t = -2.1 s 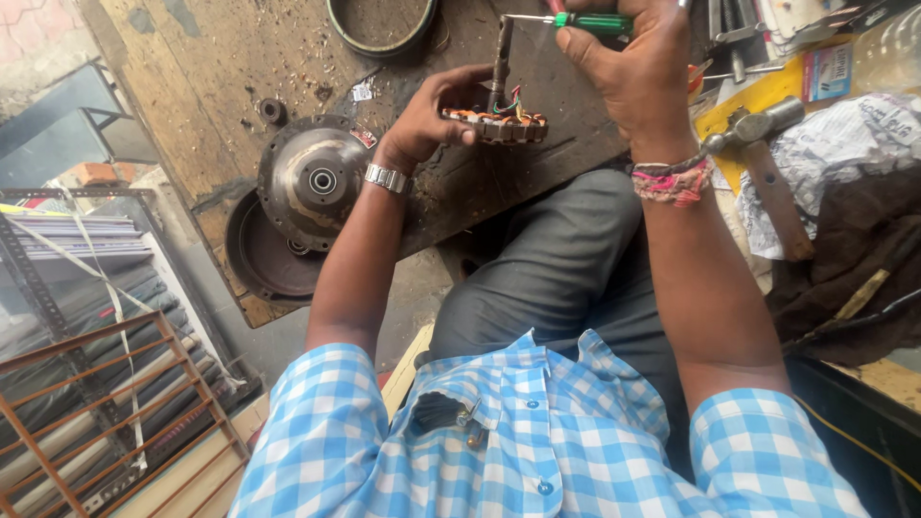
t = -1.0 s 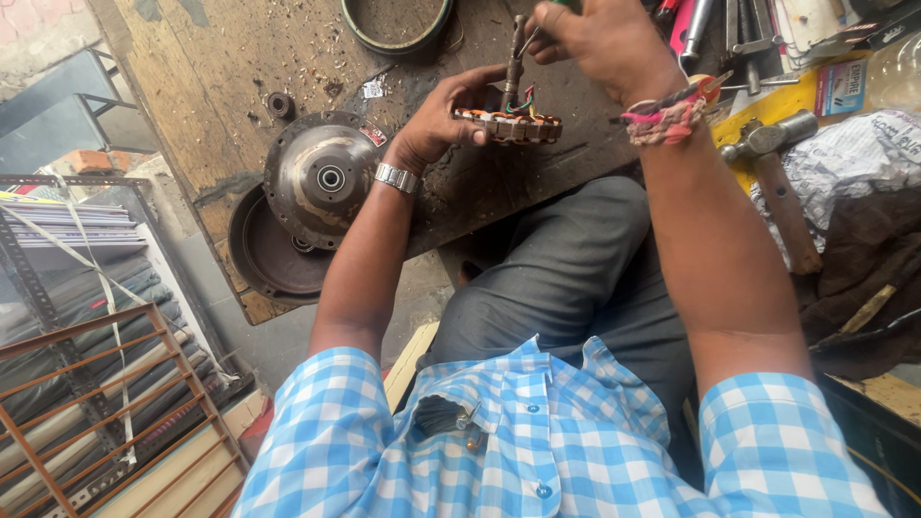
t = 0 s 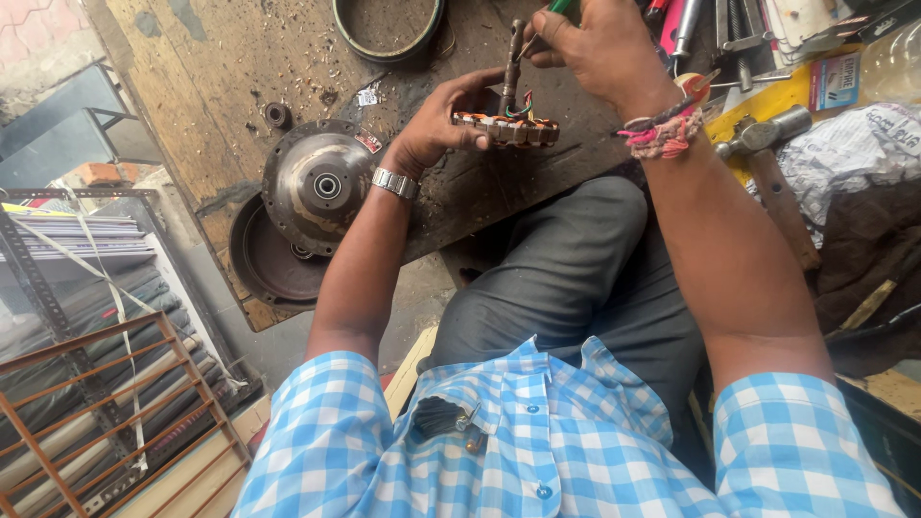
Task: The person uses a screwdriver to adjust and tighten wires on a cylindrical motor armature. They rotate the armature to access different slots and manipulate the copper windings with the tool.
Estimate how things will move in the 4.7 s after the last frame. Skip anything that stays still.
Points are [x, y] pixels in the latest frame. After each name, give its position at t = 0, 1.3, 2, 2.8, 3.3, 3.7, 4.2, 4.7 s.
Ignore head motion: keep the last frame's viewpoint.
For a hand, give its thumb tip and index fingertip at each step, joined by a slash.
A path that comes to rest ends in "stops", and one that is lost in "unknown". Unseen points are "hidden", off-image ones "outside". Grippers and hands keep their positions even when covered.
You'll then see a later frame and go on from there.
green-handled screwdriver: [550, 14] [575, 25] [522, 63] [554, 17] [557, 17] [559, 17] [562, 17] [517, 30]
right hand: [536, 14]/[536, 9] [556, 17]/[566, 12] [522, 56]/[517, 39] [539, 14]/[541, 17] [512, 58]/[505, 33] [549, 32]/[553, 20] [548, 3]/outside [505, 43]/[526, 17]

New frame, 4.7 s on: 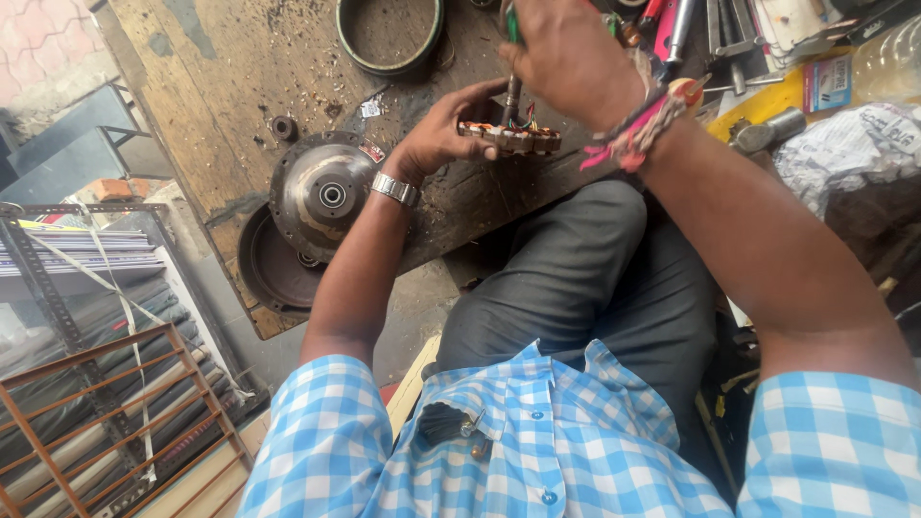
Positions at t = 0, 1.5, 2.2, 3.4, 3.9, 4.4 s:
copper-wound motor armature with shaft: [511, 134] [513, 117] [513, 117] [512, 113] [516, 116] [513, 125]
green-handled screwdriver: [514, 29] [565, 34] [549, 18] [564, 33] [532, 31] [512, 78]
left hand: [496, 155]/[512, 79] [540, 158]/[481, 49] [538, 156]/[483, 49] [537, 152]/[479, 44] [553, 148]/[486, 49] [551, 137]/[494, 54]
right hand: [502, 42]/[523, 15] [551, 32]/[563, 18] [525, 18]/[537, 11] [549, 31]/[557, 19] [509, 41]/[520, 21] [512, 99]/[491, 78]

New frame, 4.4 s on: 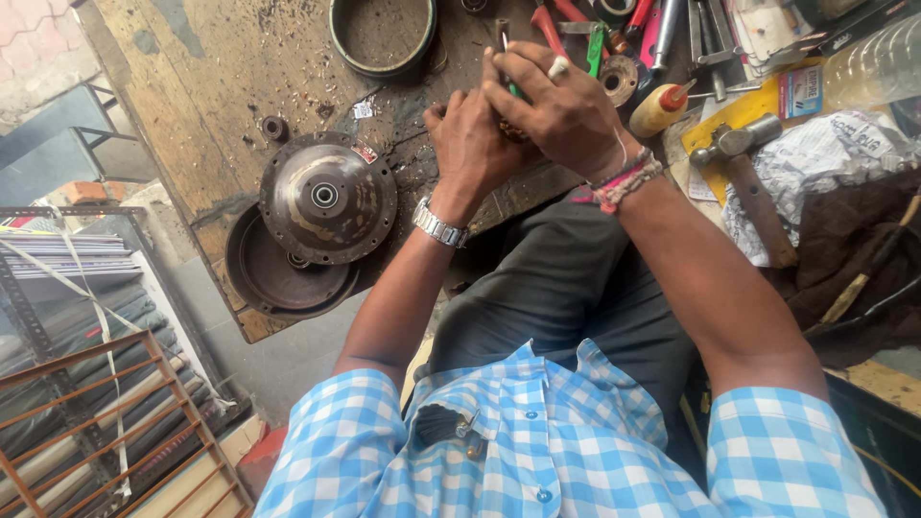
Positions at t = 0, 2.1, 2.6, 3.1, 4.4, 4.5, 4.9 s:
copper-wound motor armature with shaft: [509, 127] [503, 120] [505, 122] [532, 107] stops
green-handled screwdriver: [511, 79] hidden [536, 11] hidden [587, 48] [598, 17] [576, 2]
left hand: [546, 139]/[492, 57] [516, 169]/[494, 50] [515, 170]/[499, 55] [548, 135]/[511, 29] stops

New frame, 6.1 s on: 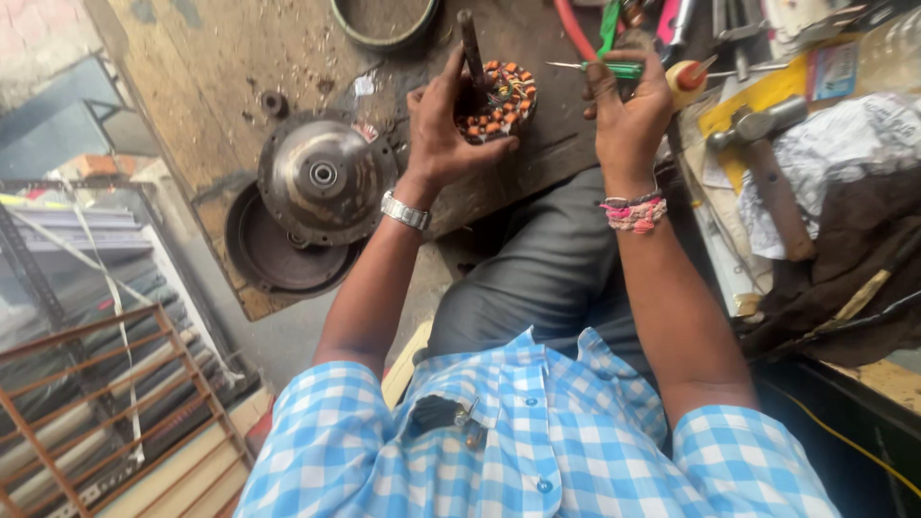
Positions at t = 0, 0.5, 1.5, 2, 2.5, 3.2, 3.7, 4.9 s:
copper-wound motor armature with shaft: [494, 101] [511, 109] [517, 106] [500, 104] [521, 102] [510, 98] [549, 88] [547, 83]
green-handled screwdriver: [599, 69] [595, 38] hidden hidden outside [523, 78] hidden hidden
left hand: [512, 147]/[460, 47] [512, 147]/[492, 40] [508, 146]/[500, 35] [511, 133]/[509, 34] [517, 135]/[509, 26] [519, 121]/[511, 24] [574, 113]/[540, 19] [574, 105]/[535, 14]
right hand: [587, 62]/[605, 58] [593, 30]/[612, 9] unknown

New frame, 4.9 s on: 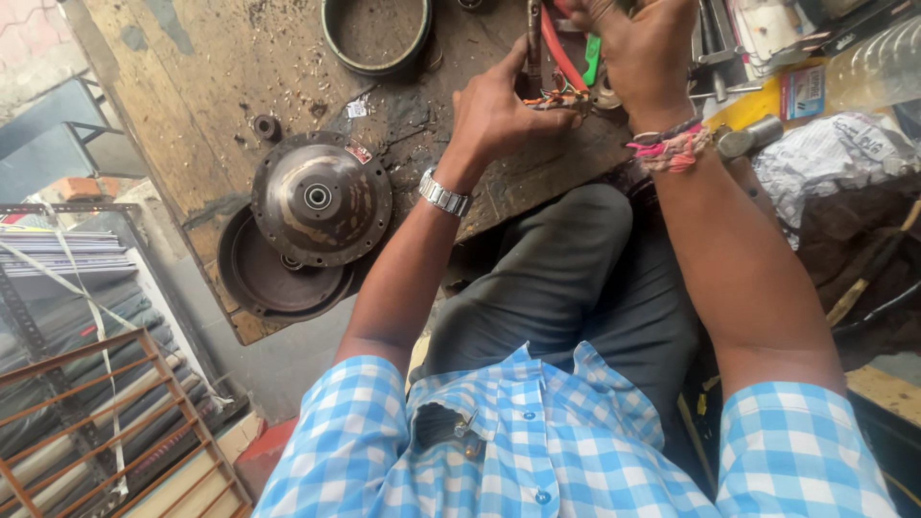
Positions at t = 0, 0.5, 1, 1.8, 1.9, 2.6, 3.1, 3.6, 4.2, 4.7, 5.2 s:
copper-wound motor armature with shaft: [547, 99] [547, 101] [540, 122] [525, 127] stops
green-handled screwdriver: hidden [572, 7] [546, 101] [598, 61] [595, 67] [569, 61] [543, 44] [553, 49] [553, 50] [551, 62] [535, 66]
left hand: [572, 120]/[534, 33] [576, 123]/[539, 46] [559, 149]/[525, 63] [543, 178]/[516, 102] stops
right hand: outside [552, 7]/outside [549, 83]/[524, 70] [578, 60]/[593, 51] [575, 67]/[590, 55] [549, 68]/[560, 52] [522, 46]/[532, 49] [538, 59]/[545, 57] [537, 57]/[539, 59] [555, 29]/[547, 40] [524, 64]/[520, 53]

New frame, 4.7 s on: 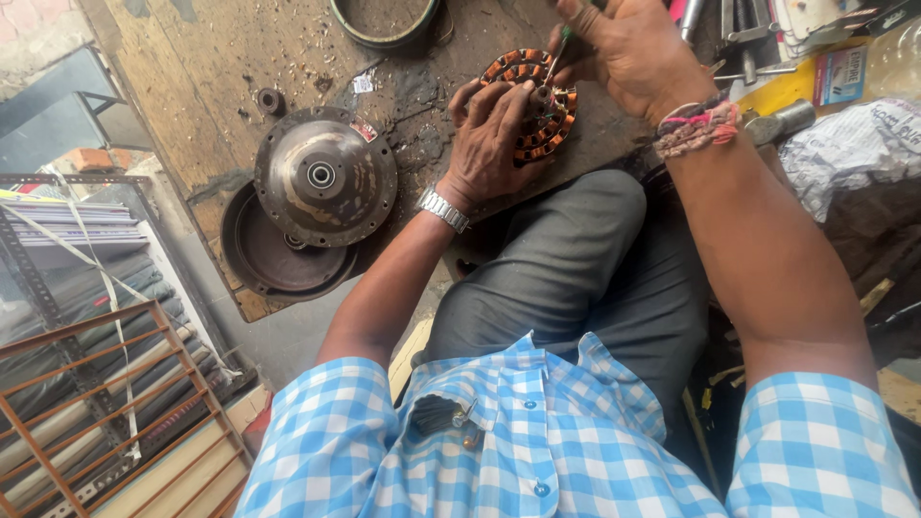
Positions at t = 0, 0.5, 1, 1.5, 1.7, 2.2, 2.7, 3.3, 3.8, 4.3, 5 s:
copper-wound motor armature with shaft: [535, 105] [536, 107] [537, 108] [550, 110] [554, 107] [542, 104] [541, 102] [542, 105] [533, 104] [527, 107] [526, 108]
green-handled screwdriver: [564, 37] [546, 42] [547, 65] [545, 66] [547, 63] [567, 26] [552, 40] [555, 48] [631, 121] [581, 128] [554, 106]
left hand: [551, 158]/[526, 83] [552, 160]/[527, 85] [550, 159]/[529, 84] [540, 106]/[541, 79] [543, 108]/[551, 81] [541, 108]/[537, 64] [542, 107]/[523, 54] [543, 109]/[538, 72] [525, 96]/[519, 73] [530, 104]/[518, 83] [529, 109]/[518, 85]
right hand: [569, 1]/[559, 13] [535, 40]/[531, 27] [532, 45]/[530, 51] [536, 39]/[533, 48] [539, 39]/[536, 51] [560, 10]/[561, 26] [538, 21]/[555, 42] [546, 36]/[545, 32] [637, 114]/[642, 108] [571, 133]/[575, 112] [550, 113]/[552, 96]

